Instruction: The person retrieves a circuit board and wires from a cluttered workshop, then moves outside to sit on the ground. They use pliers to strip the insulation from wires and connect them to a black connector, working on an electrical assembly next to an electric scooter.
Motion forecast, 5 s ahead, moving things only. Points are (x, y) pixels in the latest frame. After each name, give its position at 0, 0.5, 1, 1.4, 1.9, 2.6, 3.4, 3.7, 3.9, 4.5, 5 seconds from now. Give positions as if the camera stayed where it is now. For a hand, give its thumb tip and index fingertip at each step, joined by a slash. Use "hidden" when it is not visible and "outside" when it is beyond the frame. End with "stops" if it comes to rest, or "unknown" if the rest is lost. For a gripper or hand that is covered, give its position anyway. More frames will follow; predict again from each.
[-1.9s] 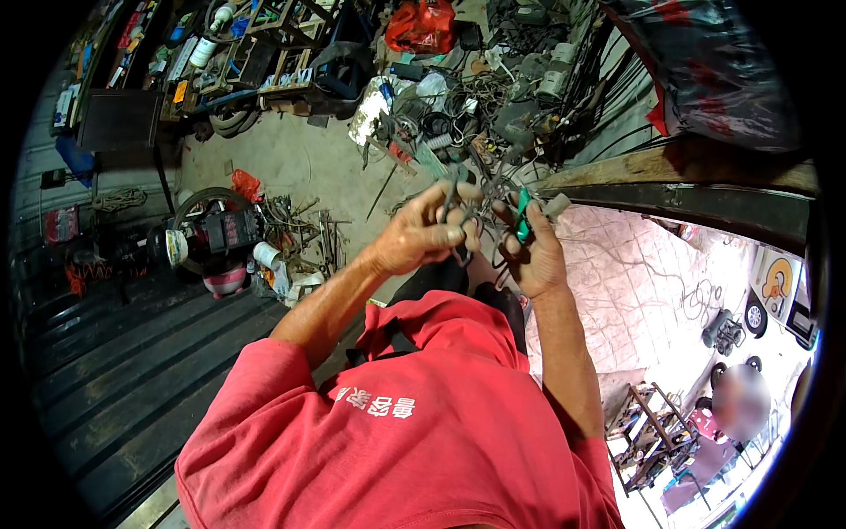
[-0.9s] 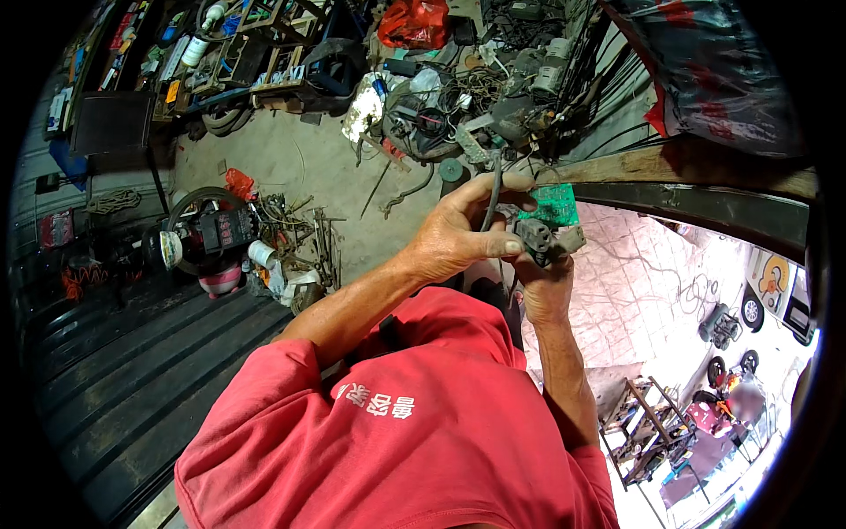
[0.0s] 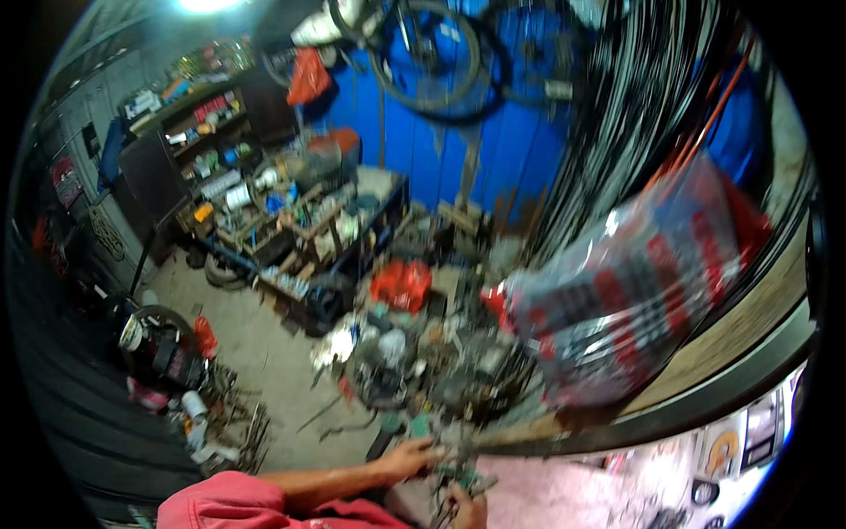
green circuit boards with wires: (452, 469) (466, 519) outside outside outside outside outside outside outside hidden hidden
left hand: (443, 450)/(440, 459) (450, 500)/(452, 493) (603, 53)/(596, 59) (666, 41)/(658, 34) (624, 157)/(619, 147) (467, 468)/(463, 466) (522, 484)/(518, 484) (621, 460)/(616, 461) (629, 492)/(626, 491) (634, 500)/(630, 499) (655, 517)/(651, 516)
right hand: (455, 486)/(449, 490) (478, 487)/(468, 488) outside outside outside outside unknown

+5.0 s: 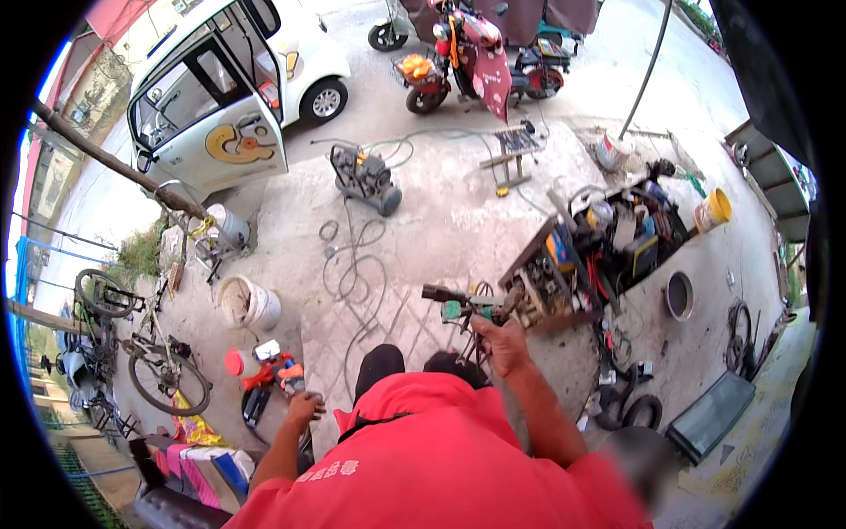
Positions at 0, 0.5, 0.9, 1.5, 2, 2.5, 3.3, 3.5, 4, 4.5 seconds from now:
green circuit boards with wires: (465, 312) (468, 181) (495, 140) (556, 122) (603, 118) (621, 111) (594, 94) (587, 99) (582, 124) (580, 134)
cable with grey plug: (436, 292) (457, 162) (486, 122) (562, 107) (614, 100) (610, 101) (574, 79) (554, 83) (547, 102) (556, 95)
left hand: (319, 398)/(320, 397) (319, 320)/(321, 323) (349, 192)/(349, 196) (411, 143)/(409, 148) (484, 93)/(482, 98) (567, 105)/(565, 109) (576, 77)/(578, 81) (558, 81)/(560, 86) (551, 100)/(551, 105) (559, 96)/(557, 95)
right hand: (475, 320)/(477, 319) (480, 181)/(484, 188) (505, 137)/(506, 143) (569, 118)/(569, 122) (617, 107)/(618, 110) (622, 106)/(625, 108) (600, 90)/(601, 92) (591, 97)/(593, 100) (590, 123)/(593, 126) (597, 143)/(597, 141)

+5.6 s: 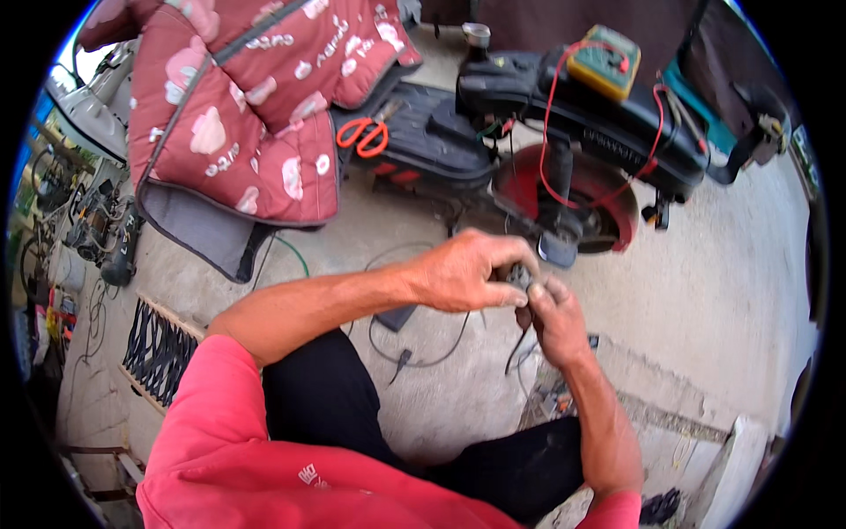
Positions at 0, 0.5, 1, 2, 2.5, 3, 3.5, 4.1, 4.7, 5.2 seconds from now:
green circuit boards with wires: (555, 394) (555, 394) (555, 394) (555, 394) (555, 394) (555, 394) (555, 425) (524, 478) hidden hidden
cable with grey plug: (520, 276) (531, 309) (528, 310) (479, 191) (489, 244) (463, 317) (487, 377) (487, 440) hidden hidden
left hand: (518, 302)/(529, 272) (523, 331)/(552, 302) (522, 332)/(549, 303) (460, 175)/(470, 202) (490, 233)/(493, 232) (416, 260)/(409, 258) (143, 515)/(147, 504) unknown
right hand: (531, 284)/(522, 300) (537, 309)/(511, 287) (535, 309)/(510, 287) (526, 286)/(505, 282) (507, 279)/(492, 282) (485, 335)/(487, 343) (535, 381)/(538, 383) (540, 448)/(542, 452) (533, 436)/(548, 432) (528, 451)/(543, 444)

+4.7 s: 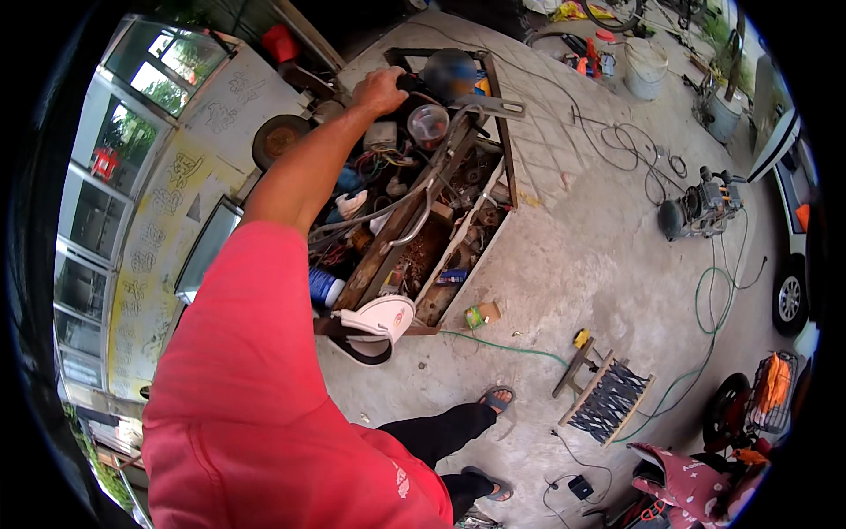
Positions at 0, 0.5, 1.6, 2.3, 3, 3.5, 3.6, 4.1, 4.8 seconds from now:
bundle of black connectors with red wires: (412, 85) (416, 83) (413, 32) outside outside outside outside outside outside
left hand: (405, 93)/(400, 75) (393, 95)/(388, 82) (371, 13)/(374, 8) outside outside outside outside outside outside

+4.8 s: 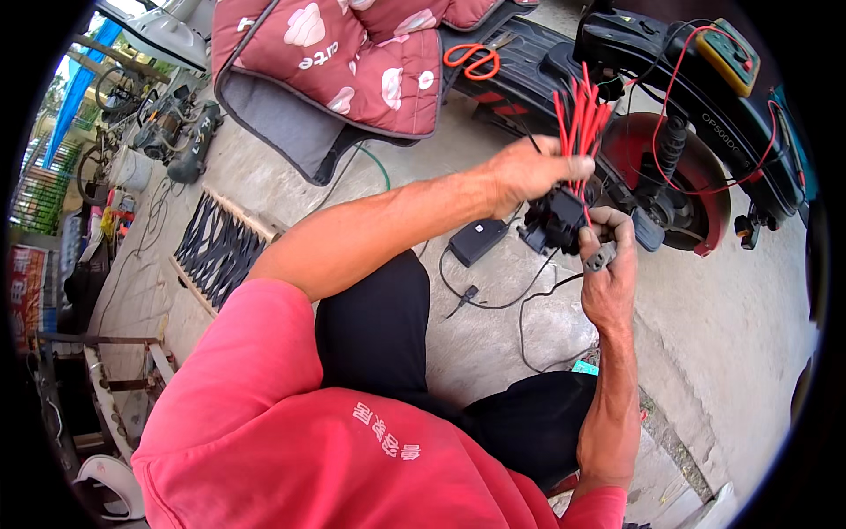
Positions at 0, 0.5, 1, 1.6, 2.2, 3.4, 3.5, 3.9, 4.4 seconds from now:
cable with grey plug: (600, 258) (643, 238) (633, 225) (616, 239) (650, 254) (628, 290) (580, 290) (562, 293) (564, 301)
bundle of black connectors with red wires: (562, 192) (336, 141) (210, 248) (225, 238) stops
single black socket connector with red wire: (588, 235) (604, 258) (590, 246) (575, 252) (608, 277) (579, 233) (578, 227) (585, 225) (561, 248)
left hand: (582, 159)/(579, 169) (278, 103)/(309, 113) (194, 231)/(198, 244) (173, 185)/(159, 185) (577, 250)/(589, 240) (568, 243)/(568, 224) (571, 236)/(575, 218) (589, 221)/(593, 222) (602, 213)/(587, 231)
right hand: (585, 231)/(591, 219) (619, 231)/(605, 228) (600, 219)/(584, 217) (580, 224)/(572, 214) (625, 243)/(595, 239) (580, 260)/(600, 255) (576, 266)/(598, 253) (572, 270)/(597, 237) (554, 274)/(580, 241)

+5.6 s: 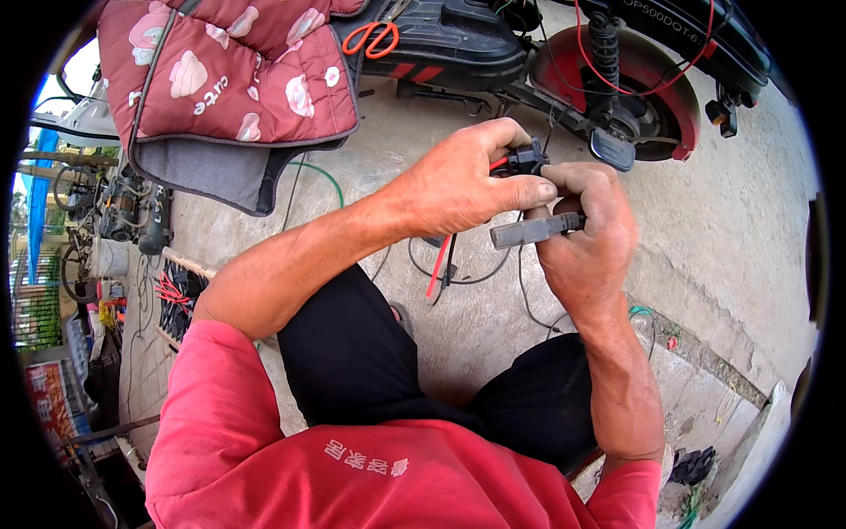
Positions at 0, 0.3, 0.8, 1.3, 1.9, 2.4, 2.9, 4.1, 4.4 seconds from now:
cable with grey plug: (529, 231) (562, 192) (560, 189) (544, 211) (544, 209) (544, 216) (539, 220) (523, 232) (523, 229)
single black socket connector with red wire: (525, 160) (505, 148) (514, 161) (511, 192) (514, 194) (509, 201) (504, 208) (487, 215) (487, 214)
left hand: (548, 185)/(528, 161) (510, 175)/(508, 147) (505, 200)/(521, 138) (493, 228)/(518, 175) (494, 189)/(508, 173) (484, 199)/(494, 183) (481, 206)/(494, 189) (477, 235)/(493, 203) (478, 229)/(492, 196)
right hand: (537, 195)/(553, 171) (555, 222)/(550, 196) (577, 189)/(543, 217) (543, 218)/(549, 230) (551, 220)/(543, 221) (559, 232)/(541, 208) (548, 235)/(534, 211) (529, 248)/(538, 226) (526, 247)/(538, 228)

